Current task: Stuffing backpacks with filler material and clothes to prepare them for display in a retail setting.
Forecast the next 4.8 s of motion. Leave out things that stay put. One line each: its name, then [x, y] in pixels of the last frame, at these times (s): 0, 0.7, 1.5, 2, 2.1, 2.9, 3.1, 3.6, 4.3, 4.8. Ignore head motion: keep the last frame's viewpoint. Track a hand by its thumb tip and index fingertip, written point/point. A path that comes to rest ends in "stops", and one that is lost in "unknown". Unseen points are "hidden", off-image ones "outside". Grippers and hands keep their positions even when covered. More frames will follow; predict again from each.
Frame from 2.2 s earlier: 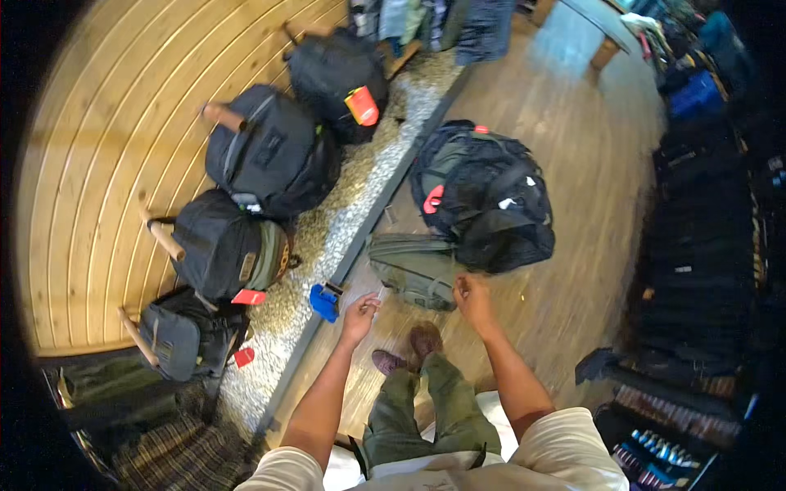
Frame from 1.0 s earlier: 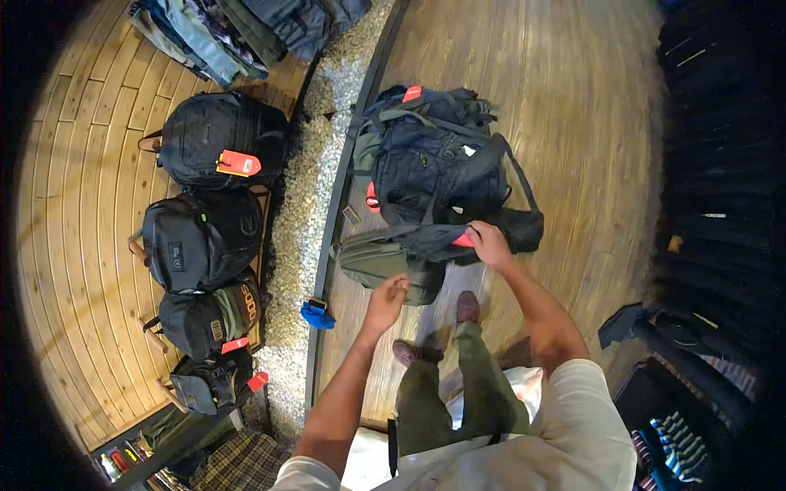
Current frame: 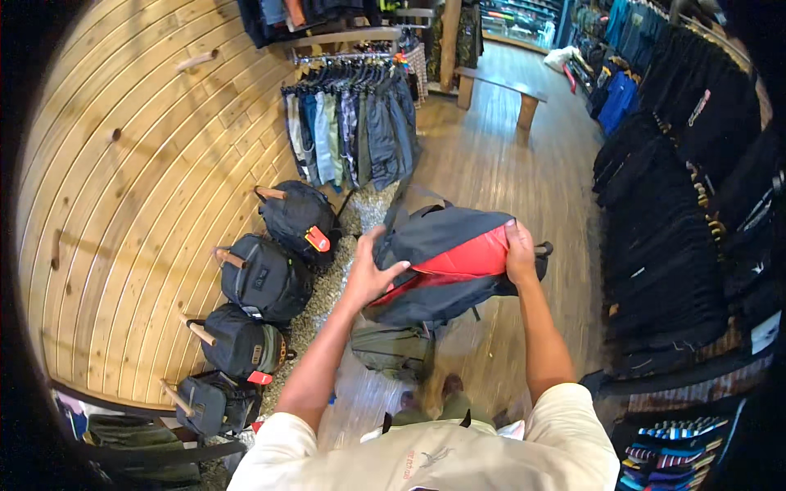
dark grey backpack with red lining: [445, 264] [395, 289] [397, 312] [250, 322] [221, 329] [135, 354] [134, 357] [120, 405] [113, 412] [105, 406]
left hand: [406, 266]/[388, 235] [346, 255]/[327, 220] [387, 297]/[383, 306] [205, 303]/[209, 299] [172, 312]/[174, 310] [103, 350]/[74, 328] [97, 371]/[67, 338] unknown
right hand: [508, 220]/[493, 225] [435, 198]/[431, 187] [400, 219]/[378, 199] [257, 235]/[223, 218] [220, 240]/[191, 224] [110, 259]/[88, 248] [105, 267]/[85, 257] [87, 334]/[66, 326] [82, 352]/[68, 342] [97, 379]/[86, 357]

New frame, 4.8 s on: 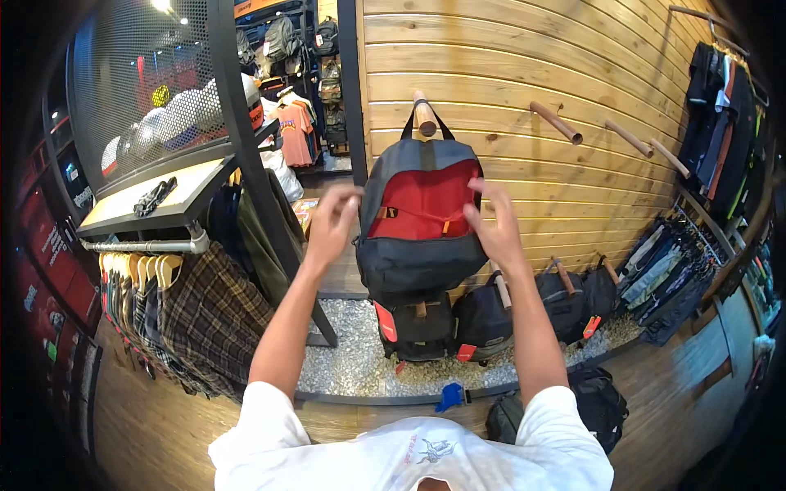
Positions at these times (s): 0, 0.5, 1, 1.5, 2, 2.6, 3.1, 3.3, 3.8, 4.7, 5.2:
dark grey backpack with red lining: [421, 221] [426, 227] [417, 224] [434, 231] stops
left hand: [361, 205]/[364, 189] [373, 208]/[375, 214] [348, 192]/[358, 196] [420, 211]/[429, 195] [611, 400]/[615, 395] outside outside outside outside outside [570, 459]/[563, 459]
right hand: [468, 210]/[476, 187] [480, 210]/[479, 216] [477, 214]/[476, 235] [526, 228]/[523, 224] [622, 439]/[623, 433] outside outside outside outside outside outside

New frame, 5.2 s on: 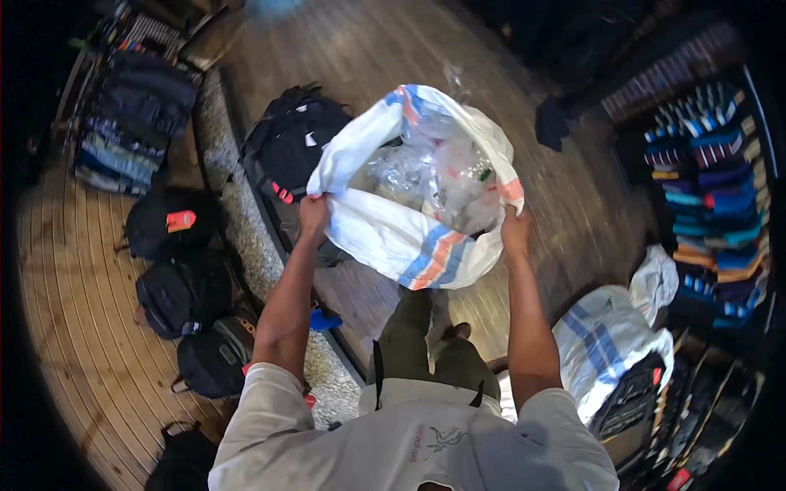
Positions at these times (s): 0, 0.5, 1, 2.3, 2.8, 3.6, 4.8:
dark grey backpack with red lining: [182, 462] [182, 462] [182, 462] [182, 462] [182, 462] [182, 462] outside
white woven sack with red stripe: [415, 190] [343, 163] [304, 187] [306, 143] [298, 139] [171, 280] [171, 280]
crumpled clear plastic wad with green mark: [467, 182] [467, 182] [467, 182] [351, 151] [342, 156] [269, 365] hidden
left hand: [325, 194]/[328, 202] [292, 251]/[298, 250] [325, 256]/[324, 252] [344, 228]/[350, 228] [336, 224]/[326, 232] [274, 396]/[266, 387] outside
right hand: [508, 208]/[504, 207] [436, 70]/[428, 62] [322, 74]/[310, 70] [330, 146]/[318, 121] [328, 129]/[323, 114] [248, 390]/[205, 366] unknown

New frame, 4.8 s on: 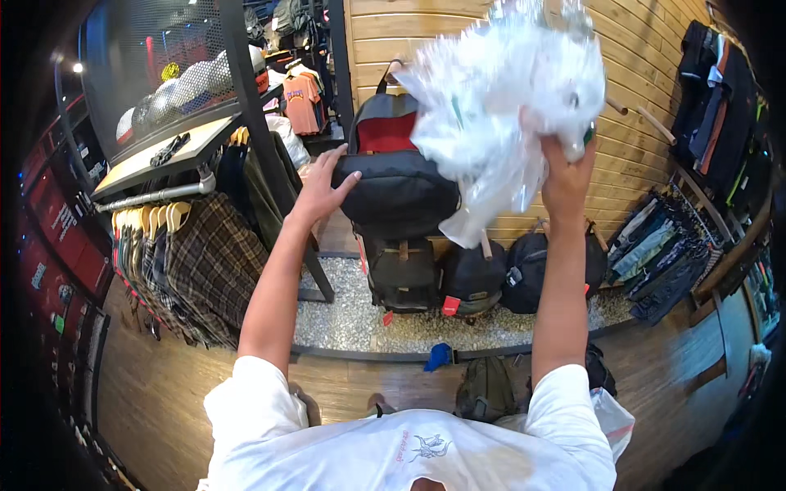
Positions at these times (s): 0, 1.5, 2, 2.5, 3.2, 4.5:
dark grey backpack with red lining: [393, 169] [396, 178] [401, 186] [381, 197] [400, 187] [400, 180]
crumpled clear plastic wad with green mark: [504, 110] [395, 162] hidden hidden hidden hidden
left hand: [356, 176]/[345, 150] [369, 170]/[370, 164] [358, 169]/[357, 165] [337, 177]/[336, 178] [358, 143]/[359, 148] [361, 149]/[358, 137]
right hand: [543, 134]/[560, 110] [434, 198]/[404, 183] [423, 176]/[407, 174] [387, 211]/[379, 197] [397, 192]/[391, 176] [439, 140]/[451, 135]

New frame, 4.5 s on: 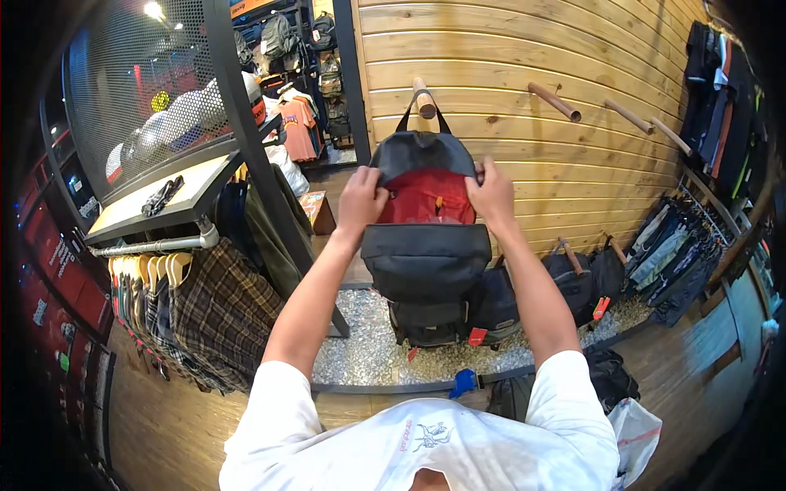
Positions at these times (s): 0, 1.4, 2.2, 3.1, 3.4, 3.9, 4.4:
white woven sack with red stripe: [632, 442] [632, 442] [606, 455] [594, 465] [596, 462] [594, 468] [594, 468]
white plastic bundle with black print: hidden hidden [562, 459] [570, 457] [593, 459] [626, 435] [524, 315]
left hand: [383, 188]/[379, 175] [603, 439]/[603, 435] [571, 464]/[574, 459] [563, 463]/[572, 454] [572, 458]/[581, 448] [609, 431]/[607, 414] [507, 356]/[492, 297]
right hand: [469, 175]/[480, 169] [609, 452]/[609, 452] [567, 467]/[576, 456] [558, 467]/[570, 456] [596, 463]/[601, 457] [631, 441]/[638, 426] [541, 344]/[519, 331]

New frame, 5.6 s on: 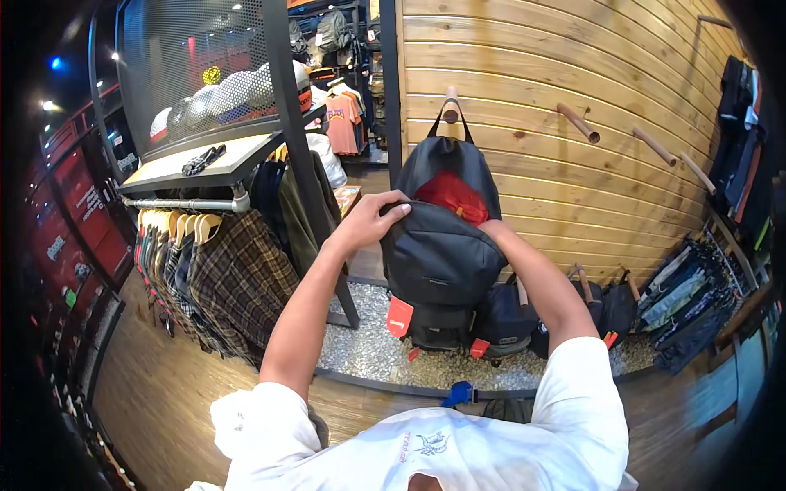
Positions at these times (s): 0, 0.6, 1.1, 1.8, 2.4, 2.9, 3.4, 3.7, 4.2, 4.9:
left hand: [410, 208]/[409, 205] [404, 189]/[403, 187] [420, 177]/[421, 175] [411, 175]/[419, 178] [556, 416]/[565, 414] outside outside outside outside outside
right hand: [449, 231]/[446, 221] [437, 221]/[434, 208] [484, 194]/[475, 209] [506, 200]/[496, 203] [569, 447]/[566, 445] outside outside outside outside outside

